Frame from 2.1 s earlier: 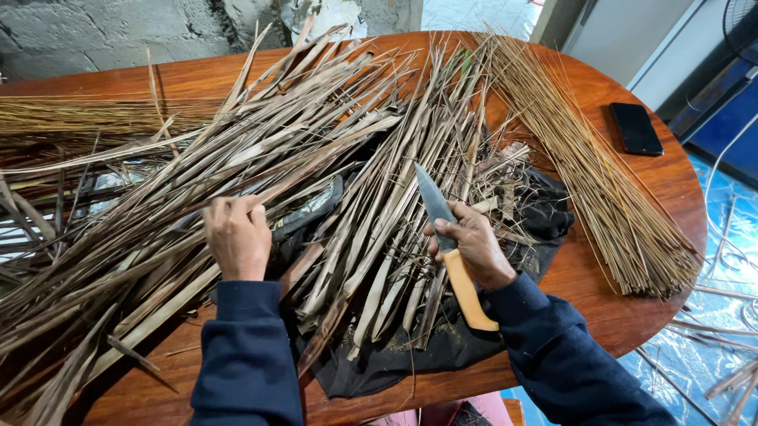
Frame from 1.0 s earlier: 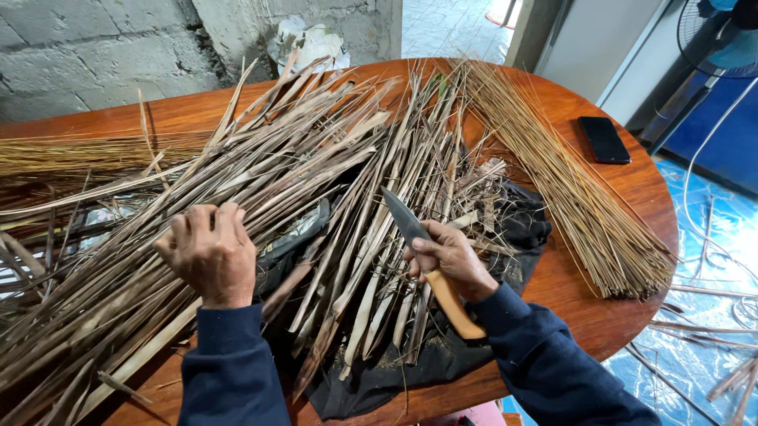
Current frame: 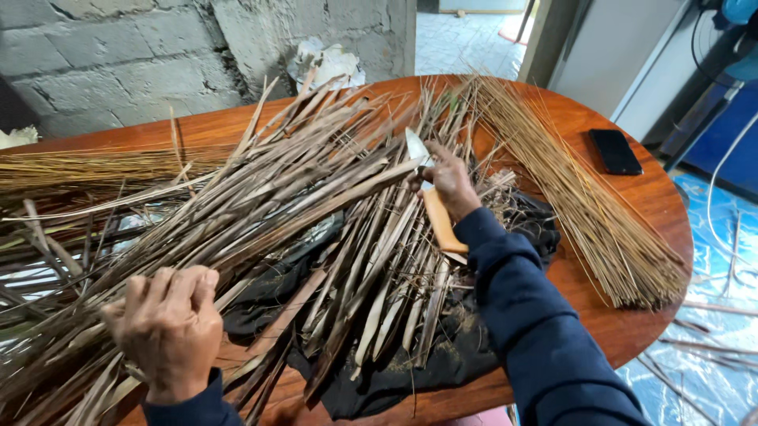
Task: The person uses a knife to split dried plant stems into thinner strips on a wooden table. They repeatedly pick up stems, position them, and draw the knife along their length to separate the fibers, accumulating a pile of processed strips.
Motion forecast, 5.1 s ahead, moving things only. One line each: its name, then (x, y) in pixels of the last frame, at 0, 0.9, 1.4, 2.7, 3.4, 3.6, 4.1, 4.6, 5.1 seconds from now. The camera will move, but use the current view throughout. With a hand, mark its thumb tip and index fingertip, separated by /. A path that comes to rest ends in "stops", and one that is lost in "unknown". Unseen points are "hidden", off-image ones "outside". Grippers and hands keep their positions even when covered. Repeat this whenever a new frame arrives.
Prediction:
knife with orange handle: (430, 191) (412, 251) (441, 271) (447, 259) (431, 283) (431, 286) (430, 288) (460, 252) (441, 267)
long dried palm stem: (243, 252) (317, 260) (377, 226) (395, 185) (398, 183) (387, 187) (392, 187) (453, 190) (448, 192)
left hand: (196, 270)/(201, 278) (262, 243)/(272, 249) (335, 194)/(340, 187) (397, 240)/(399, 249) (372, 233)/(376, 242) (366, 231)/(372, 241) (371, 233)/(372, 243) (390, 254)/(387, 261) (393, 255)/(390, 243)
right hand: (426, 172)/(426, 143) (397, 243)/(383, 237) (427, 266)/(411, 251) (435, 229)/(430, 227) (413, 264)/(401, 235) (411, 266)/(399, 238) (412, 266)/(399, 238) (447, 224)/(447, 207) (428, 239)/(425, 224)

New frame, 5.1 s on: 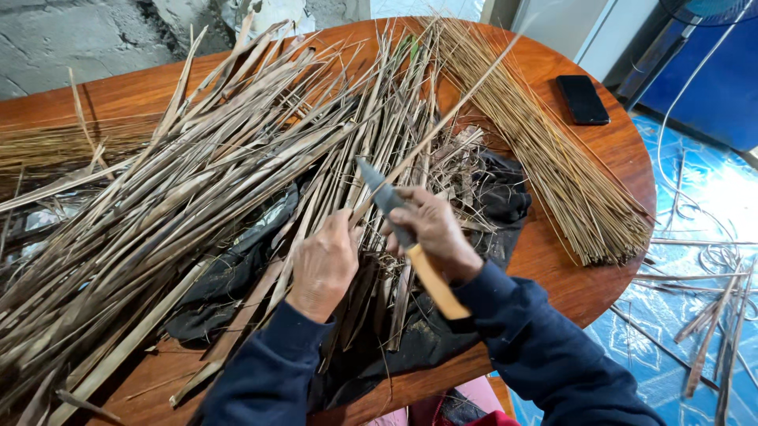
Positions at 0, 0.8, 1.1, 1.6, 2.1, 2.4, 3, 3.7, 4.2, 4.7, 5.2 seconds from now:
knife with orange handle: (410, 241) (483, 188) (522, 177) (418, 238) (425, 231) (419, 246) (413, 261) (387, 287) (402, 274) (420, 260) (423, 251)
long dried palm stem: (412, 157) (351, 170) (224, 172) (320, 147) (475, 146) (465, 145) (306, 184) hidden hidden hidden (439, 121)
left hand: (357, 232)/(353, 218) (175, 233)/(185, 220) (84, 230)/(91, 224) (285, 196)/(292, 183) (352, 234)/(352, 231) (366, 227)/(369, 229) (323, 207)/(332, 206) (13, 203)/(13, 197) (293, 210)/(304, 204) (351, 242)/(337, 238) (341, 227)/(352, 226)
right hand: (393, 213)/(389, 195) (481, 159)/(481, 147) (521, 154)/(533, 144) (404, 214)/(394, 191) (416, 205)/(404, 192) (406, 221)/(393, 201) (395, 231)/(384, 228) (359, 260)/(355, 281) (377, 257)/(369, 263) (402, 236)/(397, 242) (407, 221)/(395, 215)

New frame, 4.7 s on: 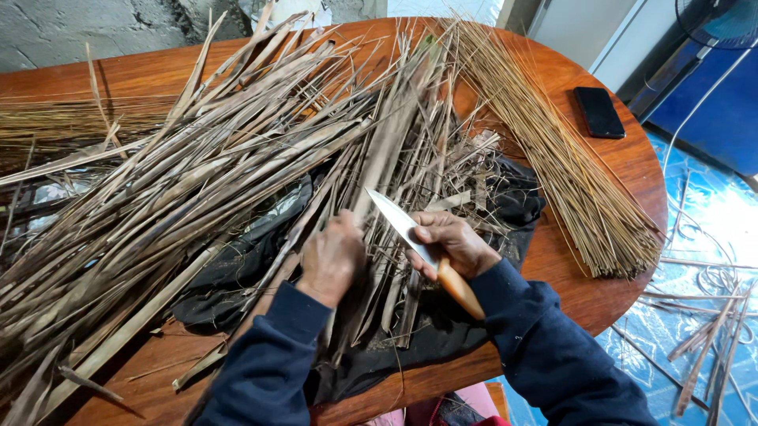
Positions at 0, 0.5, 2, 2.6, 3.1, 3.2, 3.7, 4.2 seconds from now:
knife with orange handle: (432, 257) (436, 248) (452, 223) (420, 267) (462, 212) (479, 205) (425, 263) (422, 265)
long dried palm stem: hidden (463, 120) (466, 169) (433, 175) (461, 180) (469, 184) (444, 146) (447, 148)
left hand: (362, 235)/(348, 230) (356, 218)/(367, 219) (379, 241)/(375, 235) (380, 237)/(388, 248) (379, 240)/(380, 243) (378, 239)/(380, 241) (385, 233)/(384, 232) (388, 241)/(389, 232)
right hand: (417, 231)/(410, 238) (422, 217)/(410, 210) (441, 189)/(429, 178) (398, 243)/(380, 223) (451, 184)/(442, 182) (477, 169)/(467, 163) (404, 236)/(383, 213) (401, 239)/(392, 224)

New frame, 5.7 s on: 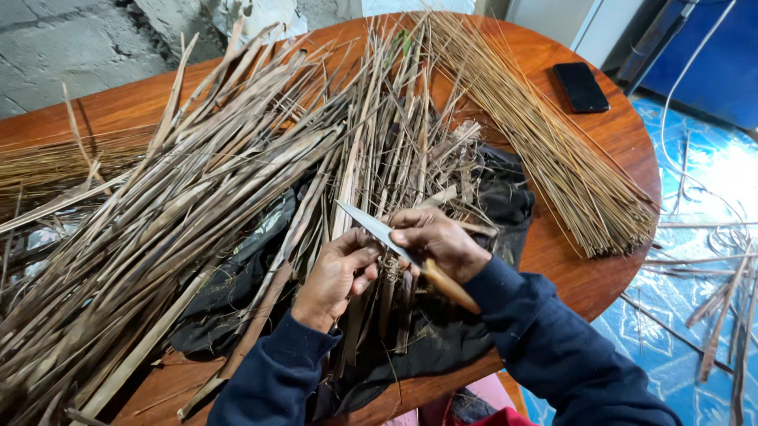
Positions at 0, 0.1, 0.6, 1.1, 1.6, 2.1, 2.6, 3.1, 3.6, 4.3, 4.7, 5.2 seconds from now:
knife with orange handle: (415, 260) (417, 255) (464, 205) (414, 264) (426, 250) (418, 255) (422, 249) (423, 245) (423, 244) (424, 244) (418, 251) (434, 231)
long dried palm stem: (429, 154) (432, 155) (444, 177) (403, 183) (407, 169) (370, 126) (376, 118) (381, 121) (388, 121) (388, 121) (400, 122) (425, 137)
left hand: (378, 248)/(375, 247) (378, 249)/(374, 249) (373, 242)/(372, 248) (361, 242)/(363, 240) (362, 237)/(364, 237) (331, 216)/(338, 203) (337, 221)/(341, 197) (332, 223)/(340, 195) (332, 225)/(339, 197) (329, 224)/(339, 198) (330, 227)/(341, 203) (356, 242)/(371, 218)
right hand: (392, 236)/(382, 229) (396, 230)/(387, 223) (452, 180)/(446, 158) (387, 245)/(366, 217) (402, 226)/(386, 202) (392, 230)/(378, 210) (396, 223)/(384, 202) (400, 215)/(392, 193) (399, 213)/(394, 193) (400, 215)/(394, 194) (391, 222)/(385, 199) (412, 203)/(407, 178)

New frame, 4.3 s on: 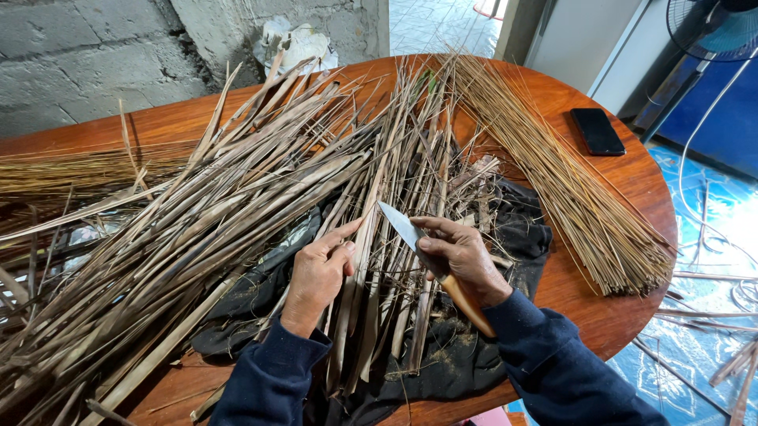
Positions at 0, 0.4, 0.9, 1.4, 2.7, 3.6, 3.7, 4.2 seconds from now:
knife with orange handle: (441, 271) (435, 277) (451, 259) (492, 233) (437, 250) (456, 247) (442, 264) (437, 261)
long dried palm stem: (415, 154) (426, 155) (449, 170) (465, 183) (434, 195) (442, 193) stops
left hand: (352, 245)/(363, 221) (353, 248)/(365, 226) (376, 263)/(392, 242) (357, 274)/(378, 254) (373, 256)/(381, 252) (383, 258)/(387, 256) (377, 257)/(382, 254) (376, 255)/(380, 255)
right hand: (420, 242)/(415, 221) (412, 247)/(406, 225) (432, 231)/(428, 206) (487, 202)/(482, 182) (398, 237)/(409, 239) (420, 228)/(424, 229) (403, 252)/(407, 247) (403, 256)/(411, 252)

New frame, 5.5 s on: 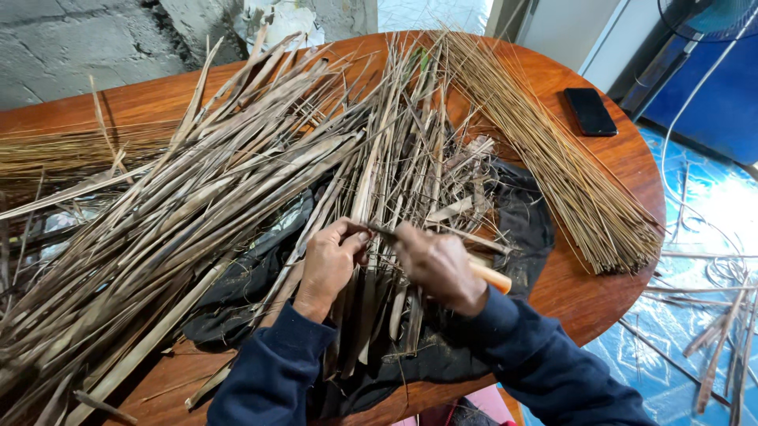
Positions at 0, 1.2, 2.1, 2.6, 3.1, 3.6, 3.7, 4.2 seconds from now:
knife with orange handle: (438, 257) (458, 234) (452, 243) (444, 252) (448, 245) (456, 241) (434, 252) (445, 250)
long dried palm stem: (436, 160) (437, 169) (443, 169) (442, 163) (486, 162) (458, 171) (446, 171) (443, 164)
left hand: (367, 235)/(373, 235) (372, 237)/(378, 240) (376, 235)/(378, 236) (369, 231)/(371, 229) (396, 251)/(404, 246) (381, 242)/(397, 243) (374, 241)/(388, 241) (371, 235)/(380, 220)
right hand: (394, 246)/(400, 247) (412, 214)/(420, 213) (416, 223)/(418, 228) (405, 237)/(407, 239) (424, 216)/(420, 194) (414, 219)/(418, 223) (396, 247)/(403, 246) (403, 239)/(410, 240)

